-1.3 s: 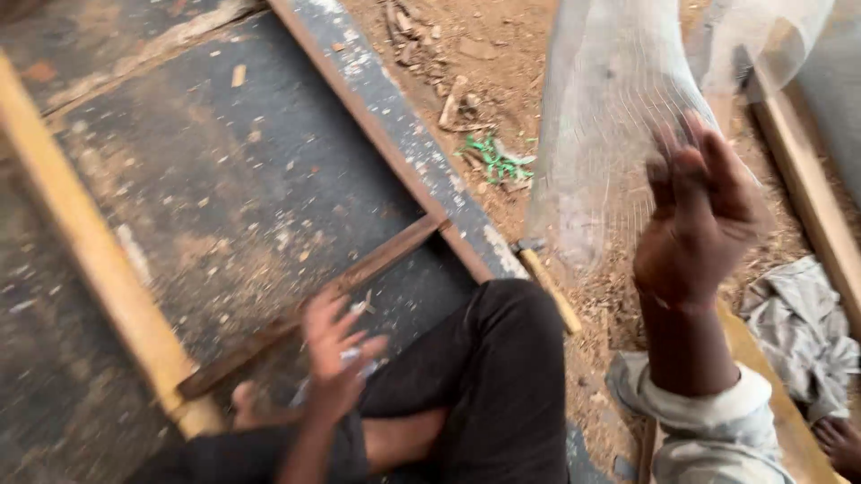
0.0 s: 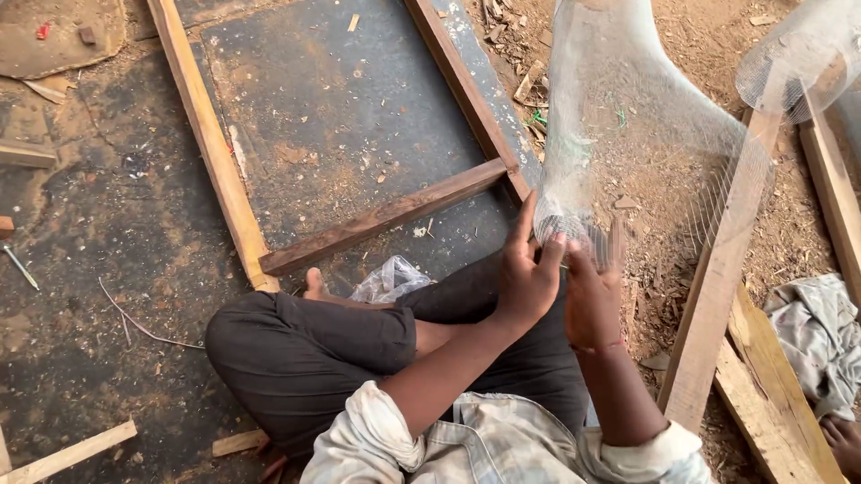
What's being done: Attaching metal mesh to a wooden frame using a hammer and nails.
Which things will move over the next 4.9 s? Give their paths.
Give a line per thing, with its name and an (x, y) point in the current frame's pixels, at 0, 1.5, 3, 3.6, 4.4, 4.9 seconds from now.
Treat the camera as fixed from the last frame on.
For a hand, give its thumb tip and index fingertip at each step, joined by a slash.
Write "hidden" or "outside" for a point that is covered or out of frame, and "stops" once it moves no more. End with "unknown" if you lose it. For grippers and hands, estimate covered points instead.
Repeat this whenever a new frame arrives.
wire mesh sheet: (619, 114) (560, 185) (275, 141) (335, 145) (524, 134) (524, 134)
long brown wooden plank: (722, 255) (722, 255) (722, 255) (700, 198) (645, 88) outside
left hand: (555, 230)/(533, 193) (456, 295)/(480, 309) (280, 236)/(226, 212) (390, 249)/(351, 225) outside/(611, 402) (598, 462)/(590, 388)
right hand: (561, 258)/(626, 212) (626, 334)/(608, 326) (549, 124)/(581, 103) (644, 255)/(712, 241) (699, 205)/(745, 117) (720, 196)/(764, 136)

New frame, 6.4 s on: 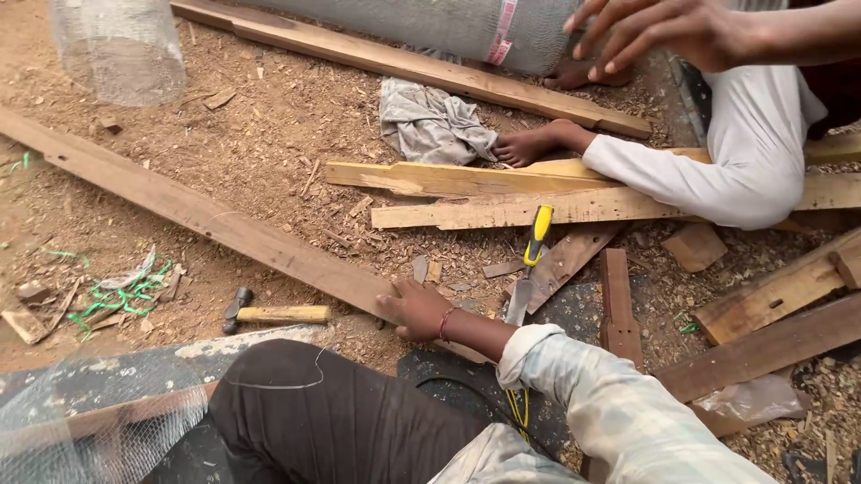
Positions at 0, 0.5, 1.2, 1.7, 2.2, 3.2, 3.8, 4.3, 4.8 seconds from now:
wire mesh sheet: (81, 437) (81, 437) outside outside outside outside outside outside outside
long brown wooden plank: (215, 222) (210, 241) (280, 280) stops
right hand: (401, 330)/(378, 296) (336, 358)/(318, 312) outside/(83, 473) outside (219, 348)/(190, 412) outside (88, 394)/(89, 378) (96, 406)/(88, 367) (110, 411)/(120, 373)

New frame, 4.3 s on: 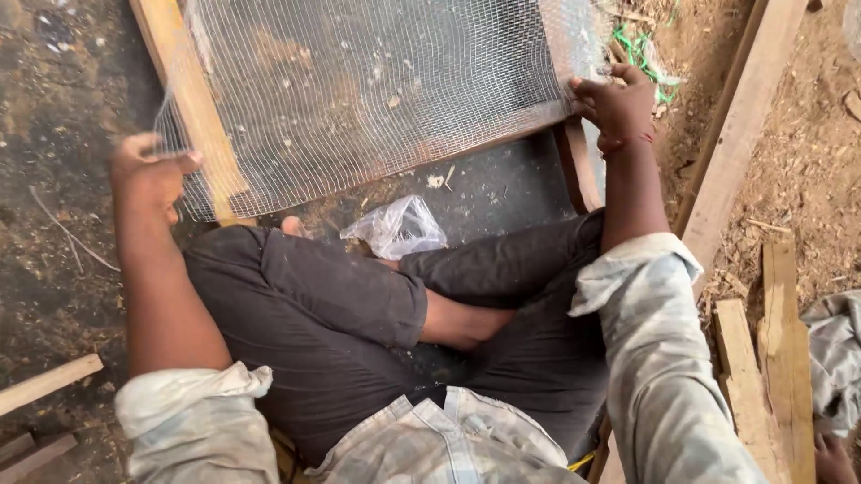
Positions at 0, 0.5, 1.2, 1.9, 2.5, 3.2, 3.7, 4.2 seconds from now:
wire mesh sheet: (370, 74) (364, 82) (358, 63) (344, 65) (341, 78) (333, 94) (342, 75) (352, 49)
clear plastic bag of nails: (397, 229) (397, 229) (397, 229) (397, 229) (424, 225) (466, 203) (453, 201) (444, 205)
left hand: (189, 149)/(145, 127) (193, 159)/(162, 168) (557, 140)/(582, 61) (558, 136)/(574, 73) (558, 133)/(583, 91) (558, 132)/(583, 102) (562, 135)/(584, 104) (572, 128)/(570, 111)
right hand: (576, 79)/(604, 62) (562, 88)/(588, 87) (566, 98)/(613, 88) (580, 98)/(599, 92) (423, 255)/(427, 216) (494, 198)/(479, 192) (465, 212)/(465, 211) (551, 168)/(553, 160)

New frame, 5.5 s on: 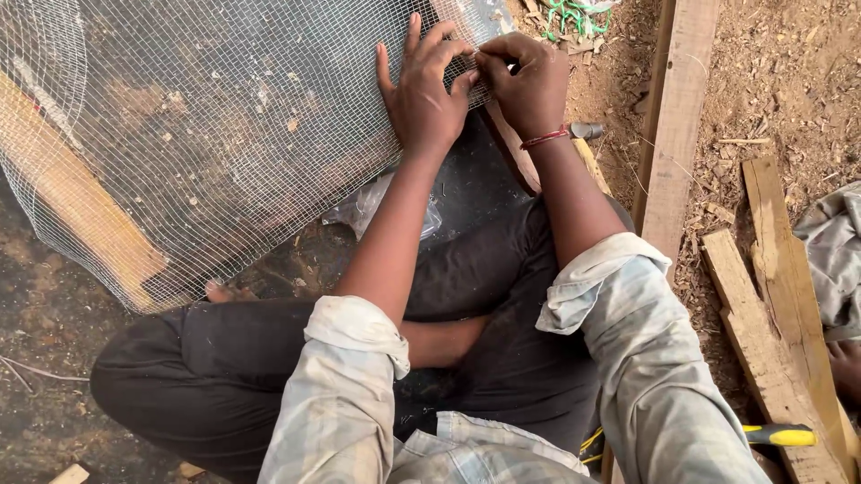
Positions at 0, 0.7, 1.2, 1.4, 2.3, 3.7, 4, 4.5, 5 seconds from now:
wooden-handled hammer: (588, 159) (588, 159) (588, 159) (588, 159) (518, 59) (650, 9) (520, 56) (541, 44) outside
left hand: (472, 76)/(468, 54) (479, 71)/(476, 70) (481, 70)/(479, 70) (483, 70)/(480, 71) (475, 71)/(473, 70) (497, 106)/(451, 30) (497, 102)/(452, 28) (496, 103)/(449, 29) (499, 109)/(448, 28)
right hand: (482, 53)/(483, 50) (587, 128)/(595, 128) (639, 201)/(647, 181) (666, 165)/(681, 146) (524, 133)/(554, 55) (523, 110)/(523, 33) (515, 133)/(535, 58) (533, 120)/(555, 45) (570, 62)/outside

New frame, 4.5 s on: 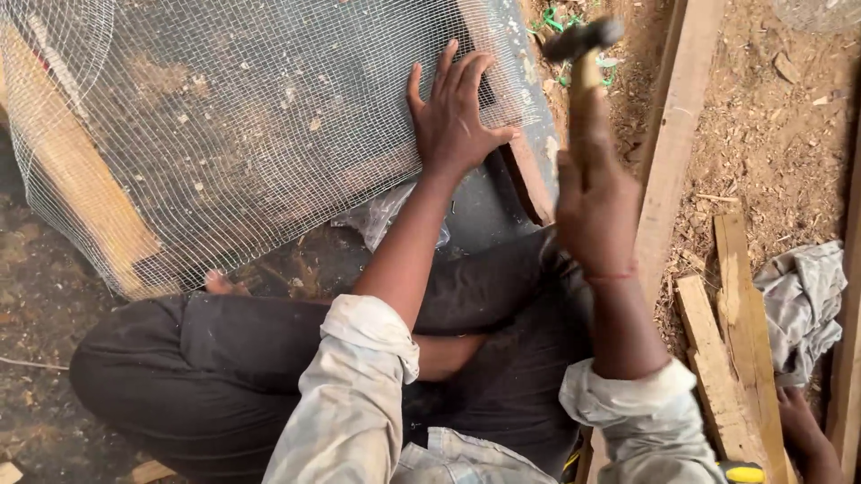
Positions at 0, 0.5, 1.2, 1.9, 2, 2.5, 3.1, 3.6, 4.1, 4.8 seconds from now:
wooden-handled hammer: (588, 87) (621, 45) (547, 114) (535, 114) (535, 112) (536, 113) (539, 115) (537, 115) (509, 125) (487, 128)
left hand: (516, 132)/(485, 56) (518, 138)/(485, 55) (481, 149)/(483, 117) (419, 222)/(419, 228) (420, 223)/(419, 228) (475, 121)/(476, 130) (453, 118)/(454, 109) (450, 117)/(453, 112) (447, 121)/(445, 96) (424, 117)/(424, 76)
right hand: (564, 155)/(597, 90) (614, 108)/(624, 37) (555, 158)/(559, 103) (536, 155)/(550, 102) (536, 156)/(549, 102) (539, 160)/(552, 105) (537, 157)/(553, 102) (535, 158)/(552, 103) (516, 177)/(527, 119) (497, 179)/(512, 120)

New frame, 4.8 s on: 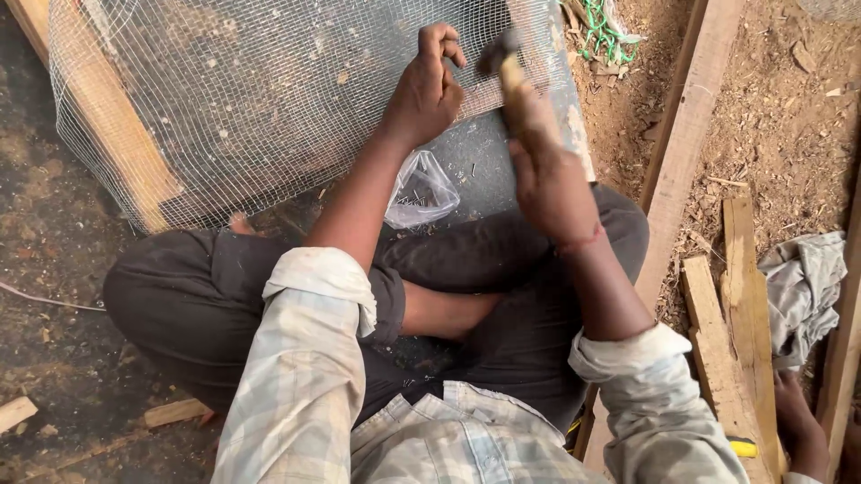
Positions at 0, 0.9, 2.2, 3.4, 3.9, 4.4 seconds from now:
wooden-handled hammer: (515, 87) (753, 129) (521, 119) (527, 120) (532, 118) (534, 115)
left hand: (449, 82)/(453, 38) (444, 76)/(440, 38) (447, 183)/(445, 185) (416, 201)/(416, 206) (423, 193)/(419, 199) (451, 164)/(456, 162)
right hand: (522, 139)/(542, 76) (565, 159)/(575, 113) (519, 165)/(533, 109) (525, 165)/(540, 109) (527, 163)/(544, 106) (527, 161)/(543, 103)

